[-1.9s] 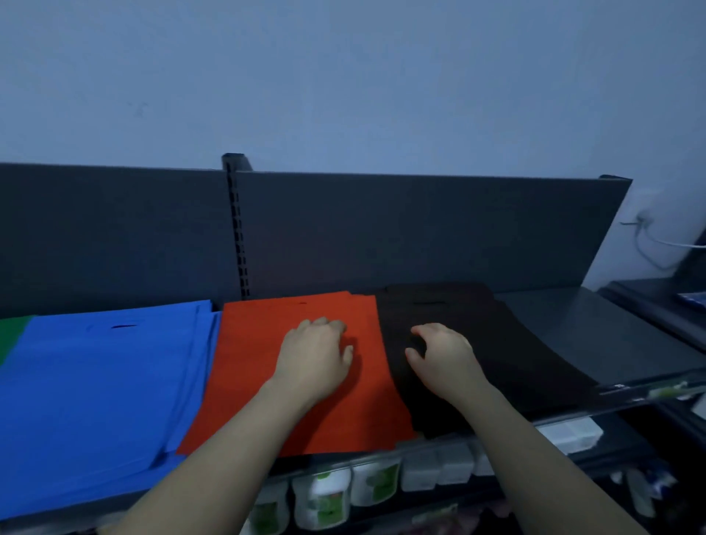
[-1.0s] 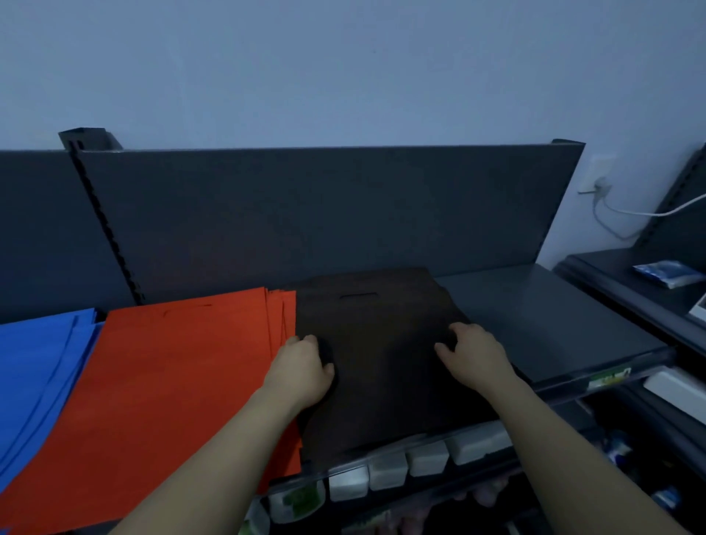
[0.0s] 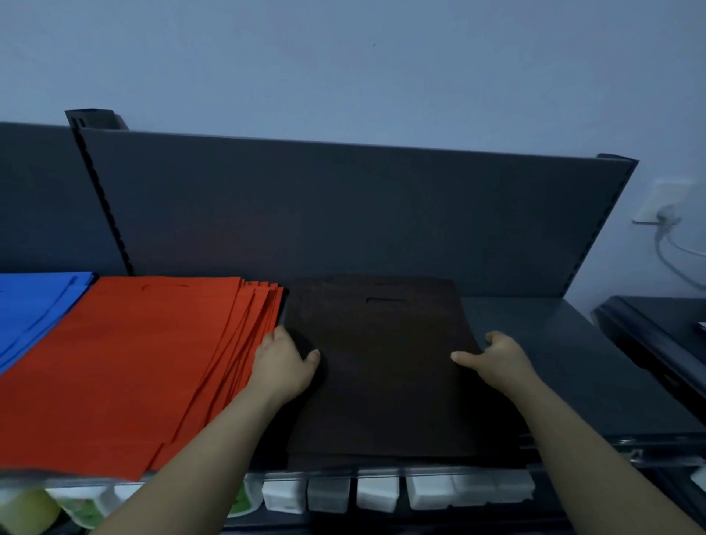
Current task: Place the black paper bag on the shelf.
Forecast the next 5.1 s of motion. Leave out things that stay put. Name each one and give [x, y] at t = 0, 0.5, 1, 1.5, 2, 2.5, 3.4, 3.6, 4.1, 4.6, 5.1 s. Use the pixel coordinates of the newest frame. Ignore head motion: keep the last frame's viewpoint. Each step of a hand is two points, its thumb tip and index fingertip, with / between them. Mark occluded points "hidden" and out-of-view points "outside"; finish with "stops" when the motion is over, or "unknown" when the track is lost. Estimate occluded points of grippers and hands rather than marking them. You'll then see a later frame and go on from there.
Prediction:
stack of black bags: [384, 364] [401, 365] [426, 279] [441, 269] [440, 285] [441, 275] [444, 276] [456, 250] [459, 252] [411, 340] [404, 362]
left hand: [317, 347]/[284, 332] [345, 338]/[329, 336] [364, 259]/[340, 244] [378, 209]/[347, 189] [394, 230]/[362, 197] [396, 224]/[354, 187] [390, 208]/[368, 192] [391, 190]/[370, 170] [383, 168]/[369, 172] [348, 283]/[334, 293] [329, 326]/[313, 322]
right hand: [451, 351]/[486, 337] [446, 343]/[462, 348] [478, 267]/[497, 244] [504, 208]/[527, 195] [495, 225]/[516, 209] [517, 210]/[530, 203] [524, 228]/[520, 222] [545, 207]/[539, 202] [549, 185]/[538, 193] [466, 293]/[473, 294] [468, 336]/[475, 334]

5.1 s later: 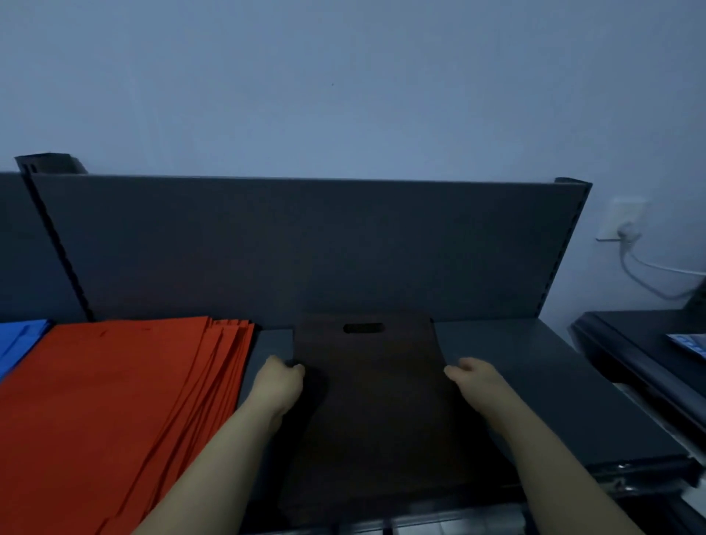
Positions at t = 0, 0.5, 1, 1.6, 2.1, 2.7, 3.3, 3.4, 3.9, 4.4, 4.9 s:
stack of black bags: [375, 403] [373, 407] [392, 313] [404, 319] [442, 340] [484, 391] [493, 389] [495, 388] [509, 386] [507, 387] [521, 385]
left hand: [301, 365]/[285, 360] [319, 371]/[306, 371] [330, 283]/[321, 265] [333, 277]/[326, 260] [356, 268]/[353, 278] [417, 334]/[416, 346] [422, 342]/[405, 346] [426, 355]/[413, 351] [447, 381]/[437, 357] [432, 357]/[410, 333] [363, 341]/[343, 319]
right hand: [443, 367]/[452, 363] [438, 381]/[441, 379] [468, 278]/[470, 263] [483, 287]/[491, 266] [518, 264]/[511, 259] [542, 338]/[539, 342] [562, 358]/[564, 350] [565, 365]/[565, 356] [587, 387]/[570, 384] [546, 359]/[549, 350] [473, 337]/[479, 318]

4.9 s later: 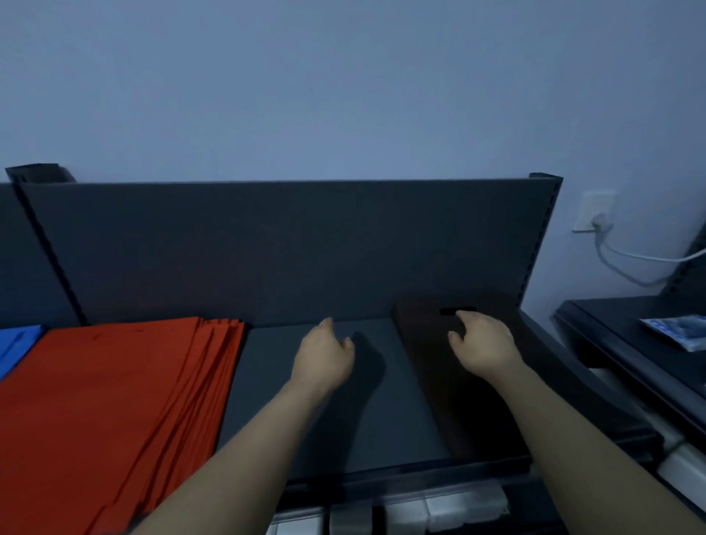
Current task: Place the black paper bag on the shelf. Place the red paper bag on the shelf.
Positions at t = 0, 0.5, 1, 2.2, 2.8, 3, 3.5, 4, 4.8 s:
stack of black bags: [496, 370] [477, 376] [477, 388] [481, 370] [492, 354] stops
stack of red bags: [99, 417] [99, 417] [99, 417] [99, 417] [99, 417] [99, 417] [99, 417] [221, 400] [226, 398]
left hand: [346, 334]/[327, 314] [410, 320]/[396, 321] [416, 315]/[403, 313] [460, 402]/[421, 379] [380, 355]/[362, 347] [312, 351]/[293, 338] [55, 395]/[28, 383] [50, 414]/[25, 411] [55, 386]/[49, 398]
right hand: [451, 326]/[458, 308] [495, 317]/[505, 306] [496, 308]/[513, 299] [587, 386]/[587, 389] [456, 340]/[464, 315] [382, 334]/[390, 318] [184, 367]/[203, 356] [176, 407]/[221, 373] [192, 390]/[230, 372]

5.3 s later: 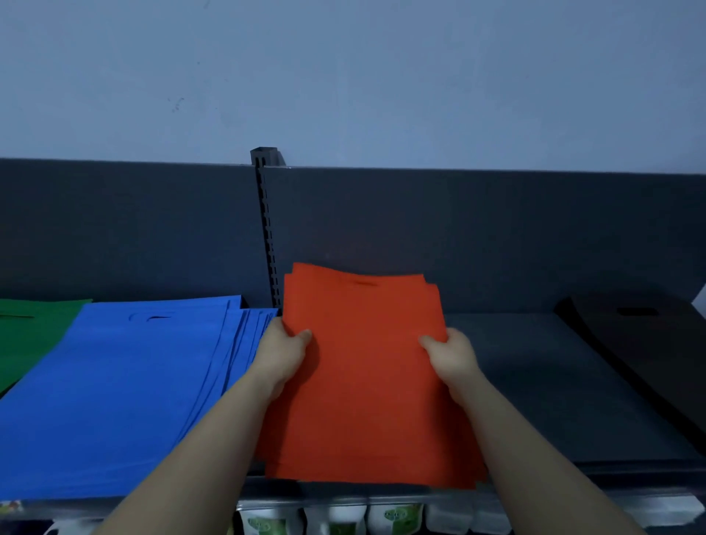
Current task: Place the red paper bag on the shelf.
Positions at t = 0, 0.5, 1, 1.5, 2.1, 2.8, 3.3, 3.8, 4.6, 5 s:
stack of red bags: [366, 375] [378, 300] [380, 332] [379, 271] [379, 323] [388, 287] [386, 313] [432, 312] [475, 385] [478, 380]
left hand: [308, 325]/[303, 322] [309, 271]/[291, 253] [304, 250]/[292, 233] [307, 225]/[280, 193] [309, 241]/[284, 203] [317, 224]/[275, 176] [318, 245]/[279, 194] [367, 239]/[351, 231] [423, 331]/[413, 335] [428, 335]/[420, 334]
right hand: [422, 336]/[421, 335] [449, 268]/[459, 251] [464, 244]/[468, 235] [457, 240]/[483, 204] [458, 249]/[469, 222] [475, 229]/[503, 190] [464, 245]/[499, 208] [511, 253]/[502, 260] [536, 333]/[542, 347] [548, 332]/[555, 343]

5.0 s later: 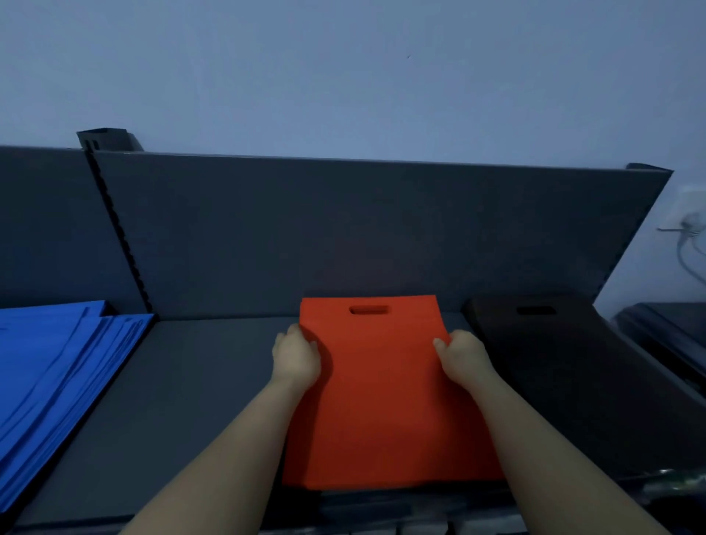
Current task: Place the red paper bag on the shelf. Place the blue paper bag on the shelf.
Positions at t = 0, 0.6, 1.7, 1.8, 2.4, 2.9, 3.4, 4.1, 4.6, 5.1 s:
stack of blue bags: [46, 386] [46, 386] [46, 386] [46, 386] [46, 386] [65, 404] [76, 408] [59, 307] [41, 290] [32, 342]
left hand: [309, 341]/[304, 340] [299, 374]/[309, 376] [225, 362]/[218, 322] [185, 368]/[179, 328] outside outside outside outside outside outside
right hand: [438, 335]/[448, 345] [455, 363]/[461, 354] [349, 340]/[364, 301] [314, 342]/[330, 301] [70, 370]/[101, 340] [61, 390]/[104, 372] [72, 398]/[87, 367] [32, 280]/[50, 268] outside/[25, 226] outside/[14, 236]

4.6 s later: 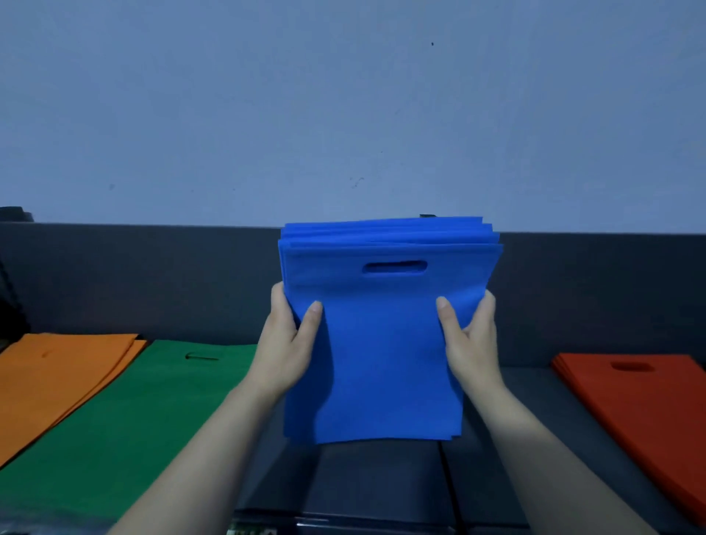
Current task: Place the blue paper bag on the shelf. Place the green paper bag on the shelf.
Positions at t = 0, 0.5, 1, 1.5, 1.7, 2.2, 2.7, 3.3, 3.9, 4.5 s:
stack of blue bags: [381, 333] [376, 376] [370, 359] [397, 354] [428, 364] [465, 409] [462, 437] [462, 434] [457, 430] [476, 420]
left hand: [315, 303]/[306, 290] [312, 318]/[301, 299] [303, 311]/[293, 298] [319, 273]/[311, 276] [359, 320]/[355, 326] [401, 369]/[402, 377] [405, 394]/[397, 395] [399, 412]/[410, 410] [395, 399]/[397, 407] [319, 387]/[308, 386]
right hand: [440, 298]/[463, 286] [435, 307]/[458, 292] [434, 304]/[459, 286] [462, 303]/[462, 311] [496, 319]/[494, 328] [521, 364]/[530, 372] [521, 396]/[518, 405] [539, 412]/[546, 414] [531, 395]/[531, 395] [388, 377]/[392, 356]

